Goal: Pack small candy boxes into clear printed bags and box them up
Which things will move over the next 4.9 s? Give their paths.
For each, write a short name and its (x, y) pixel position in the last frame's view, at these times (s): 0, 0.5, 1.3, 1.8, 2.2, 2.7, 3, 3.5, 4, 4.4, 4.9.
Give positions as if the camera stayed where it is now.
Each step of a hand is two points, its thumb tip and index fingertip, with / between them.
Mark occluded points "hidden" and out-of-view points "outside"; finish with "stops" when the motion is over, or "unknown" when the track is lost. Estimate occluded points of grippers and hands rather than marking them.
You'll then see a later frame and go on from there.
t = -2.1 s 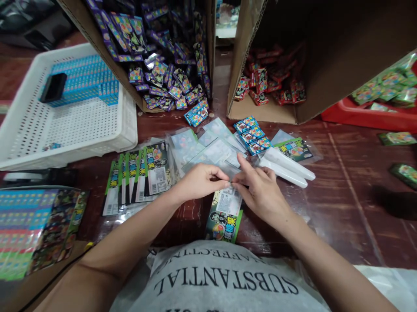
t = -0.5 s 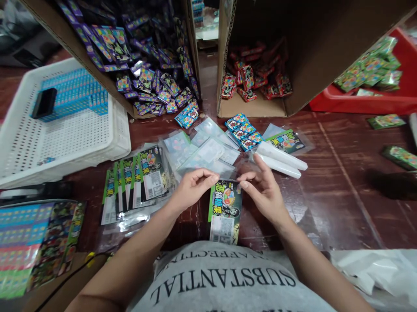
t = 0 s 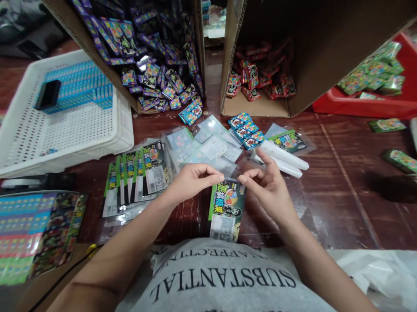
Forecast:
filled printed candy bag: (227, 209) (229, 213) (79, 222) (9, 258) (42, 240) outside outside outside outside outside (1, 236)
green display box of candy packs: (38, 236) (38, 236) (38, 236) (38, 236) (38, 236) (51, 229) (75, 238) (45, 259) (61, 250) stops
left hand: (224, 179)/(222, 179) (228, 186)/(226, 182) (85, 257)/(73, 232) (56, 272)/outside (29, 301)/outside outside (19, 223)/(25, 226) outside outside outside outside
right hand: (242, 176)/(255, 150) (234, 186)/(235, 185) (62, 191)/(73, 186) (22, 231)/outside (31, 212)/(14, 218) (21, 183)/(8, 165) outside (17, 222)/outside (8, 218)/(18, 218) (10, 222)/(2, 218) (7, 284)/(20, 239)

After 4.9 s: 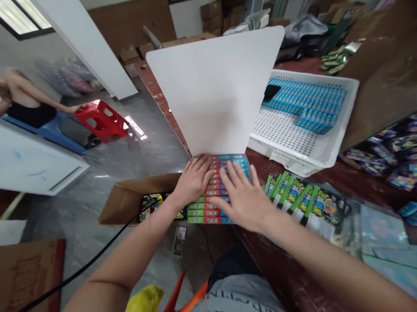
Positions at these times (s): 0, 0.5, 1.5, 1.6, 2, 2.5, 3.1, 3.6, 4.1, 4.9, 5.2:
green display box of candy packs: (218, 189) (223, 198) (222, 182) (222, 181) (222, 179) (221, 177) (220, 179) (209, 170) (206, 163) stops
black tape dispenser: (229, 139) (229, 139) (229, 139) (229, 139) (229, 139) (229, 139) (229, 139) (228, 139) (238, 149) stops
left hand: (211, 170)/(211, 158) (187, 151)/(205, 154) (203, 209)/(226, 193) (201, 206)/(226, 193) (203, 205)/(226, 192) (215, 214)/(224, 192) (210, 209)/(224, 190) (207, 196)/(215, 173) (215, 187)/(219, 163) (221, 189)/(226, 168) (227, 198)/(224, 168)

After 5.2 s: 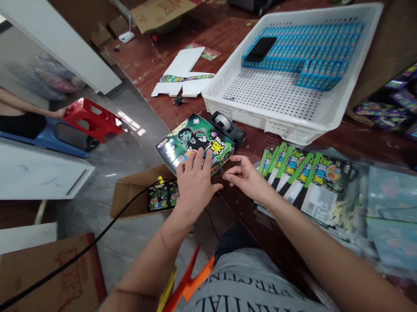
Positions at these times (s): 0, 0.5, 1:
left hand: (219, 181)/(211, 151) (216, 167)/(213, 152) (174, 162)/(181, 166)
right hand: (225, 176)/(229, 161) (219, 170)/(227, 164) (217, 174)/(229, 154)

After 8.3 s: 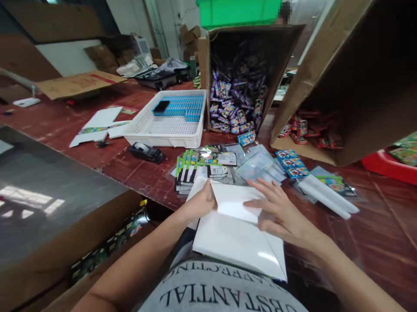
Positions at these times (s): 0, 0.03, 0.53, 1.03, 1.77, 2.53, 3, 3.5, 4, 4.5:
empty folding display box: (238, 230) (239, 229) (245, 225) outside (99, 173) (110, 171) stops
row of blue candy boxes: hidden hidden hidden hidden hidden (179, 104) (190, 108) (188, 101) (185, 92) (262, 137)
left hand: (223, 198)/(214, 179) (223, 198)/(215, 181) (213, 209)/(215, 184) unknown
right hand: (252, 217)/(247, 200) (251, 220)/(246, 207) (255, 208)/(254, 205) unknown

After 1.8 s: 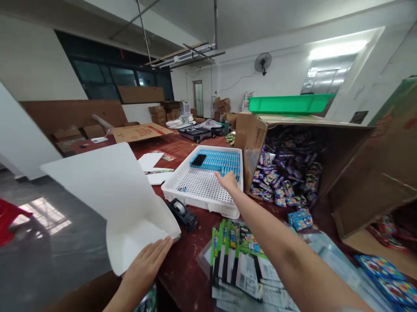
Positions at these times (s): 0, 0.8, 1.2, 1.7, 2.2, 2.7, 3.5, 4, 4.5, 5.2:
empty folding display box: (134, 225) (144, 223) stops
row of blue candy boxes: hidden (228, 167) (236, 170) (237, 165) (238, 160) (356, 244) (348, 230) (372, 256) (353, 247) (355, 244)
empty clear printed bag: hidden hidden hidden hidden (338, 286) (338, 286) (338, 286) (338, 286) (338, 286) outside
left hand: (151, 260)/(175, 241) (221, 164)/(217, 163) (241, 170)/(223, 166) unknown
right hand: (220, 175)/(225, 172) (227, 175)/(228, 171) (264, 210)/(263, 200) (313, 256)/(312, 243) (376, 289)/(375, 274) (393, 295)/(369, 254) outside/(394, 277) (388, 286)/(380, 261) (372, 266)/(369, 256) (354, 303)/(351, 278)

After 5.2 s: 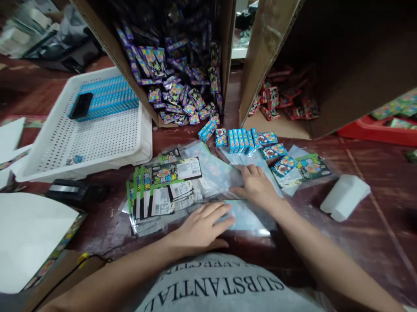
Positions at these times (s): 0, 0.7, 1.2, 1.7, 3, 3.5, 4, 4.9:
empty clear printed bag: (238, 217) (231, 180) (209, 193) (215, 169) (198, 200) stops
pair of blue candy boxes: hidden hidden hidden hidden (216, 137) (209, 131) (271, 194) (290, 212)
purple candy box: hidden hidden hidden hidden hidden (190, 118) (220, 140) (258, 191)
left hand: (230, 243)/(235, 213) (209, 198)/(222, 183) (206, 189)/(211, 186) (169, 205)/(110, 151) (182, 179)/(175, 164) (192, 122)/(196, 120) (217, 144)/(223, 130) (264, 195)/(253, 185)
right hand: (232, 183)/(235, 166) (269, 173)/(258, 164) (215, 176)/(217, 160) (241, 168)/(245, 183) (213, 147)/(220, 136) (202, 142)/(207, 119) (267, 211)/(279, 177) (304, 206)/(298, 196)

